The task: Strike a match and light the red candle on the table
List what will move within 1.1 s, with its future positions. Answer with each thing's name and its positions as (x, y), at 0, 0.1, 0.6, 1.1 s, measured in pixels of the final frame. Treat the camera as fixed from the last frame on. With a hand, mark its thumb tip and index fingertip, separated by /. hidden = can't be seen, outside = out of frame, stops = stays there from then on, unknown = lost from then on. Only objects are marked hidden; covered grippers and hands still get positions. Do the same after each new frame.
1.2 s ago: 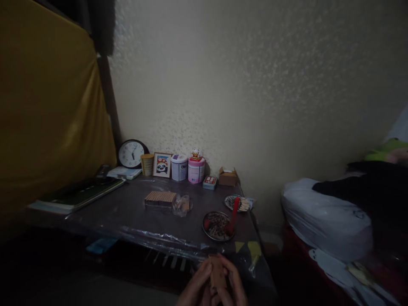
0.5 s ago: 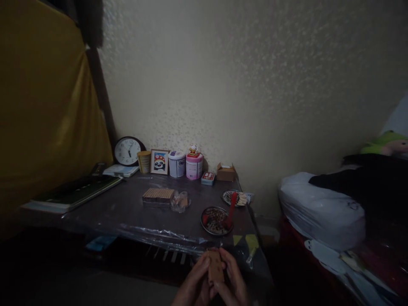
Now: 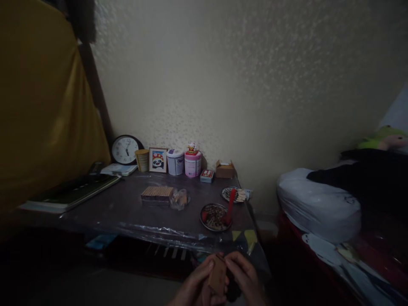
small brown matchbox: (217, 275) (218, 275) (214, 276) (210, 280)
right hand: (224, 257)/(224, 267) (226, 257)/(226, 266) (226, 259)/(224, 263) (221, 267)/(218, 273)

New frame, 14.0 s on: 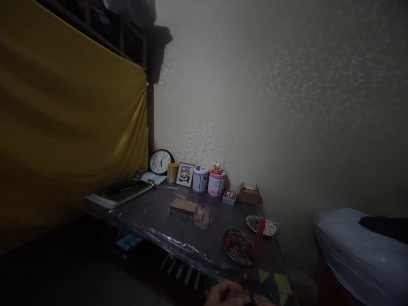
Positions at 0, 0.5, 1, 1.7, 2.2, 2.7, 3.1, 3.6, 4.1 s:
small brown matchbox: hidden (243, 300) (243, 294) (248, 290) (252, 289) (247, 288) (251, 290) (242, 284) (234, 284)
wooden matchstick: hidden hidden hidden (266, 294) (264, 294) (272, 291) (276, 297) (285, 292) hidden

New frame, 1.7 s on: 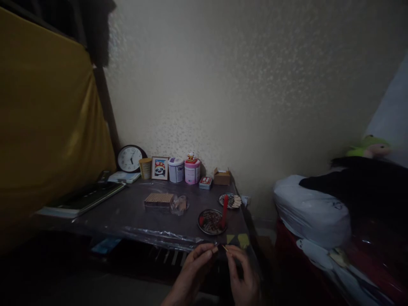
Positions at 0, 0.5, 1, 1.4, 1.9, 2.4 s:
small brown matchbox: (214, 250) (216, 249) (213, 249) (215, 249) (210, 247) (204, 250)
wooden matchstick: (225, 249) (225, 249) (231, 246) (231, 249) (242, 243) hidden
left hand: (211, 253)/(212, 247) (213, 250)/(214, 246) (210, 251)/(212, 248) (213, 251)/(214, 248) (204, 250)/(206, 248) (198, 250)/(200, 250)
right hand: (230, 257)/(227, 255) (233, 255)/(229, 252) (236, 252)/(234, 250) (235, 258)/(230, 253) (247, 245)/(246, 246) unknown

